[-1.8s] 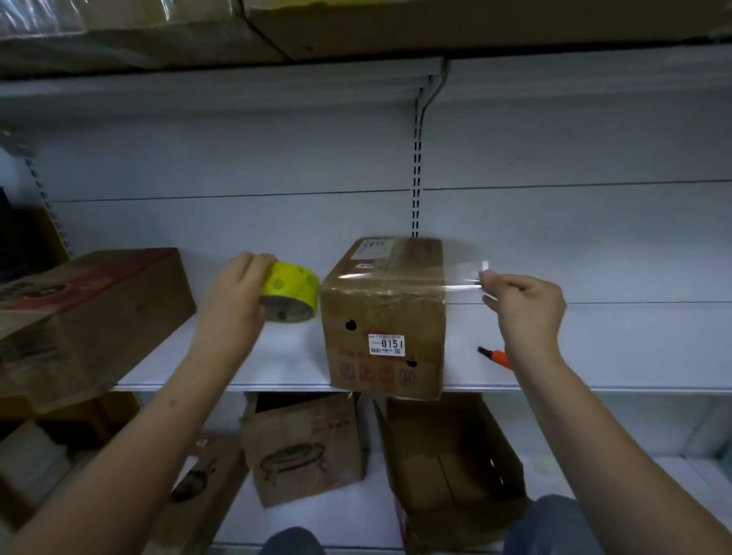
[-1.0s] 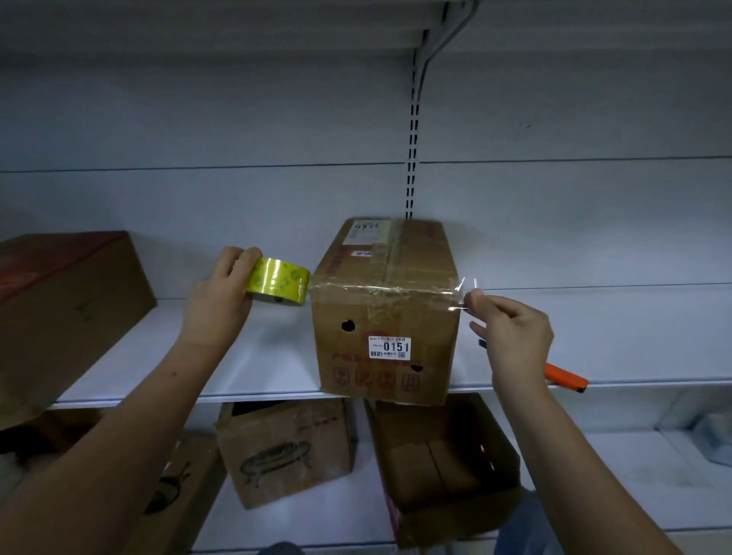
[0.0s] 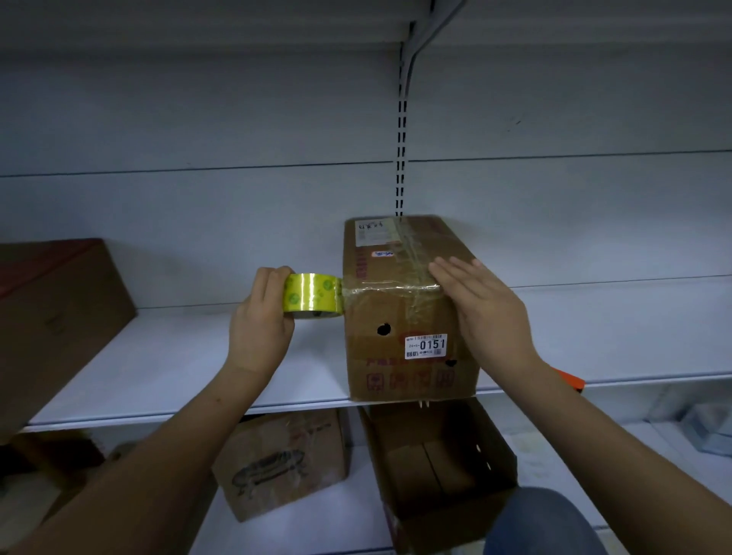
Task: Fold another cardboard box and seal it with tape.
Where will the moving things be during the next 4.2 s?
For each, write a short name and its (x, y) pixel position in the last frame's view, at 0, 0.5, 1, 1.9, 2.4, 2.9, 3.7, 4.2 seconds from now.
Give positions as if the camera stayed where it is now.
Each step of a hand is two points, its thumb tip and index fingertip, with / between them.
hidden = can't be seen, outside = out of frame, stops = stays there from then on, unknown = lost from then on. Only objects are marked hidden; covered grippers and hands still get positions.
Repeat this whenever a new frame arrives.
brown fruit cardboard box: (412, 309) (406, 306) (401, 321) (398, 328) (380, 330) (378, 317) (374, 304) (374, 304)
yellow tape roll: (311, 295) (306, 296) (307, 337) (322, 336) (406, 384) (403, 376) (434, 348) (410, 371)
orange utility knife: (566, 379) (566, 379) (566, 379) (566, 379) (566, 379) (566, 379) (512, 304) (520, 355)
left hand: (277, 316)/(291, 277) (271, 321)/(284, 280) (274, 362)/(283, 306) (282, 354)/(285, 328) (430, 358)/(401, 322) (418, 331)/(408, 329) (435, 305)/(433, 312) (417, 326)/(415, 335)
right hand: (462, 298)/(441, 264) (352, 289)/(336, 254) (373, 311)/(352, 285) (357, 311)/(347, 280) (415, 322)/(391, 286) (436, 288)/(421, 253) (494, 315)/(496, 294) (519, 365)/(517, 331)

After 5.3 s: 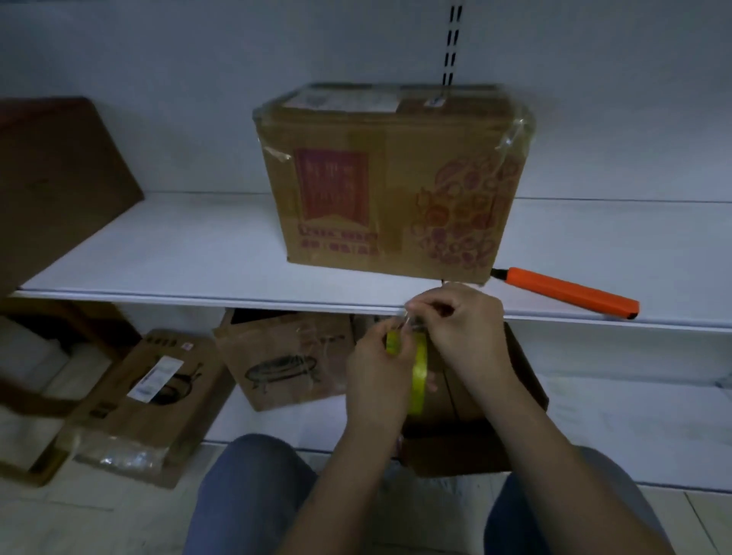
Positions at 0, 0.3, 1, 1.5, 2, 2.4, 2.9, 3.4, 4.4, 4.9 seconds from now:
brown fruit cardboard box: (392, 183) (392, 183) (392, 183) (392, 183) (381, 171) (319, 202) (340, 198) (307, 200) stops
yellow tape roll: (409, 371) (413, 354) (413, 350) (410, 352) (410, 352) (410, 352) (410, 352) (410, 352) (410, 359) (405, 412)
left hand: (411, 316)/(415, 325) (407, 312)/(404, 313) (409, 281)/(400, 313) (311, 207)/(312, 240) (280, 129)/(284, 100) (325, 184)/(336, 114) (263, 153)/(263, 118) (290, 315)/(287, 308) (404, 311)/(407, 321) (413, 353)/(418, 363)
right hand: (414, 304)/(411, 306) (414, 291)/(409, 291) (413, 285)/(419, 281) (575, 168)/(567, 145) (511, 142)/(504, 117) (407, 82)/(447, 89) (407, 138)/(394, 106) (479, 231)/(483, 200) (396, 279)/(394, 258) (432, 256)/(411, 274)

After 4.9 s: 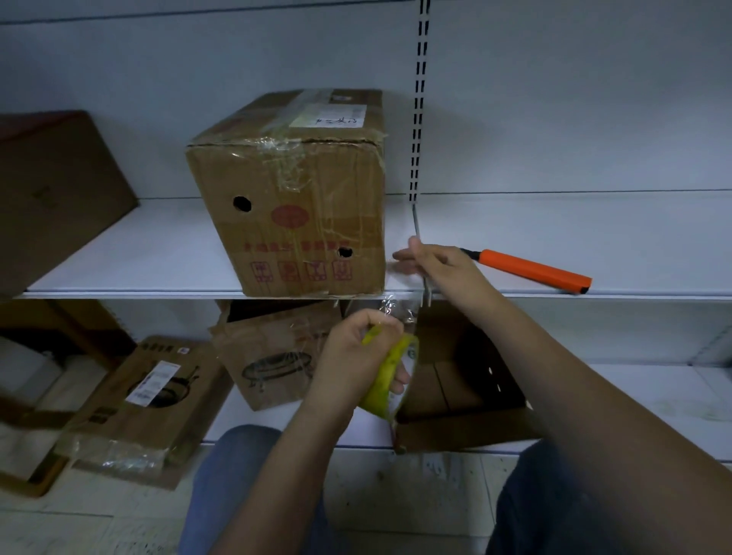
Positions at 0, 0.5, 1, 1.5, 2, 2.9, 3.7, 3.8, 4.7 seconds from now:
brown fruit cardboard box: (295, 195) (295, 195) (295, 195) (295, 195) (295, 195) (295, 195) (346, 192) (345, 191) (395, 188)
yellow tape roll: (389, 373) (295, 285) (251, 148) (114, 107) (129, 110) (129, 164) (209, 181) (207, 176) (317, 200)
orange utility knife: (530, 270) (530, 270) (530, 270) (530, 270) (530, 270) (530, 270) (530, 270) (530, 270) (515, 263)
left hand: (396, 324)/(400, 333) (341, 255)/(336, 256) (304, 197)/(286, 111) (177, 158)/(191, 77) (189, 170)/(168, 103) (231, 145)/(247, 83) (285, 179)/(298, 96) (264, 171)/(273, 114) (371, 177)/(363, 197)
right hand: (410, 240)/(393, 259) (322, 243)/(335, 231) (314, 104)/(330, 120) (388, 101)/(394, 132) (375, 115)/(382, 145) (362, 120)/(351, 104) (312, 157)/(299, 127) (319, 154)/(305, 126) (519, 272)/(525, 260)

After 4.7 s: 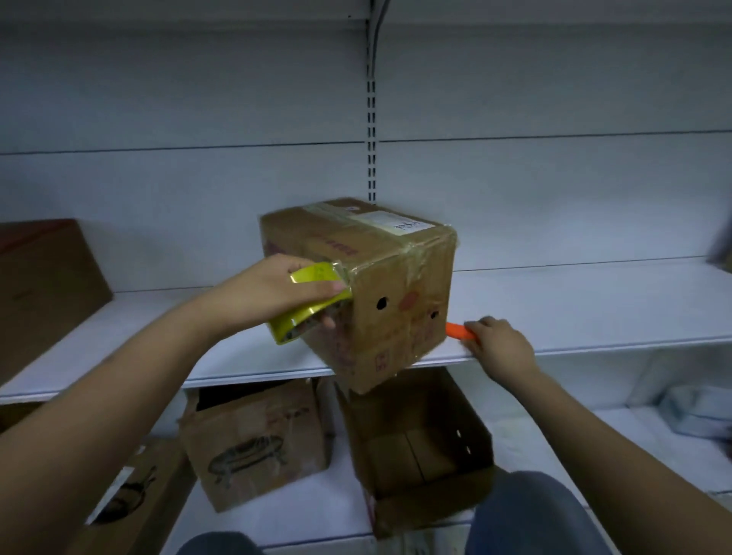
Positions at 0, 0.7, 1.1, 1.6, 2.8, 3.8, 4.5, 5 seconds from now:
brown fruit cardboard box: (364, 288) (380, 280) stops
yellow tape roll: (309, 303) (383, 320) (382, 316) (372, 334) (288, 416) (302, 423) (305, 407) (303, 406)
orange utility knife: (461, 332) (464, 203) (460, 269) (474, 333) (335, 344) stops
left hand: (347, 283)/(339, 295) (421, 290)/(394, 276) (416, 285)/(411, 292) (410, 302)/(400, 310) (292, 392)/(294, 383) (303, 385)/(306, 390) (288, 359)/(306, 377) (238, 373)/(232, 386)
right hand: (466, 339)/(469, 328) (435, 231)/(456, 209) (452, 288)/(459, 252) (478, 349)/(479, 326) (291, 370)/(290, 367) (302, 363)/(297, 368) (299, 360)/(302, 335) (355, 341)/(346, 334)

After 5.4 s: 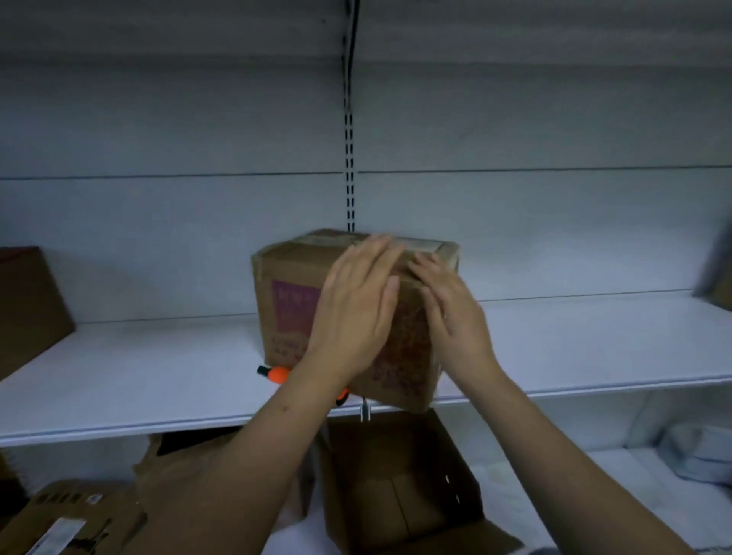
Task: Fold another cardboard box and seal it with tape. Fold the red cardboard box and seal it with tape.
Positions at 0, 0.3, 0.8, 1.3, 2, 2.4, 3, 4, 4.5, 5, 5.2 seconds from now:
brown fruit cardboard box: (355, 318) (351, 315) (349, 317) (385, 324) (428, 329) (400, 271) (231, 273) (639, 303) (616, 304) hidden hidden
left hand: (390, 274)/(396, 246) (365, 274)/(369, 260) (363, 273)/(369, 266) (419, 283)/(387, 256) (376, 288)/(395, 283) (324, 247)/(336, 236) (81, 260)/(111, 235) outside/(675, 241) (693, 299)/(613, 241) (230, 358)/(227, 334) outside
right hand: (426, 283)/(411, 257) (418, 289)/(406, 269) (435, 242)/(424, 235) (478, 252)/(486, 279) (506, 281)/(490, 276) (474, 224)/(471, 197) (275, 245)/(290, 205) outside/(730, 228) (724, 236)/(712, 253) (320, 230)/(312, 197) (34, 312)/(29, 238)

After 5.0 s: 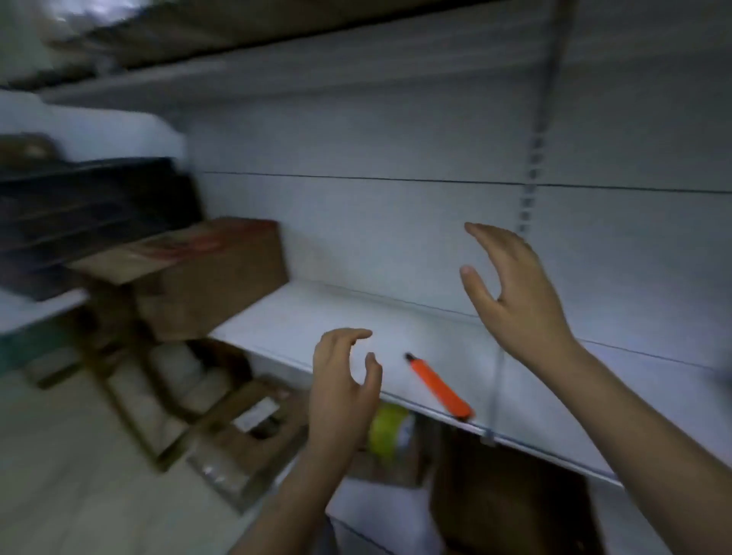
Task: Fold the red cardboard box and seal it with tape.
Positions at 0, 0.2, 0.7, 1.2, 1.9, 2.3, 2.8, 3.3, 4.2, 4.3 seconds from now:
red and brown cardboard box: (197, 275) (197, 275) (189, 274) (244, 266) (332, 324) (325, 315) (327, 316) (318, 313) (323, 309) (322, 309)
left hand: (370, 355)/(371, 335) (173, 320)/(147, 297) (126, 273)/(128, 276) (143, 230)/(162, 229) (257, 336)/(244, 295) (250, 352)/(251, 309) (245, 349)/(234, 302) (235, 346)/(259, 318) (291, 334)/(253, 293) (295, 338)/(254, 295)
right hand: (467, 266)/(468, 229) (267, 286)/(271, 236) (176, 312)/(191, 257) (261, 266)/(240, 235) (368, 260)/(364, 290) (323, 322)/(388, 289) (371, 334)/(393, 289) (379, 351)/(351, 335) (332, 335)/(356, 289) (334, 334)/(358, 289)

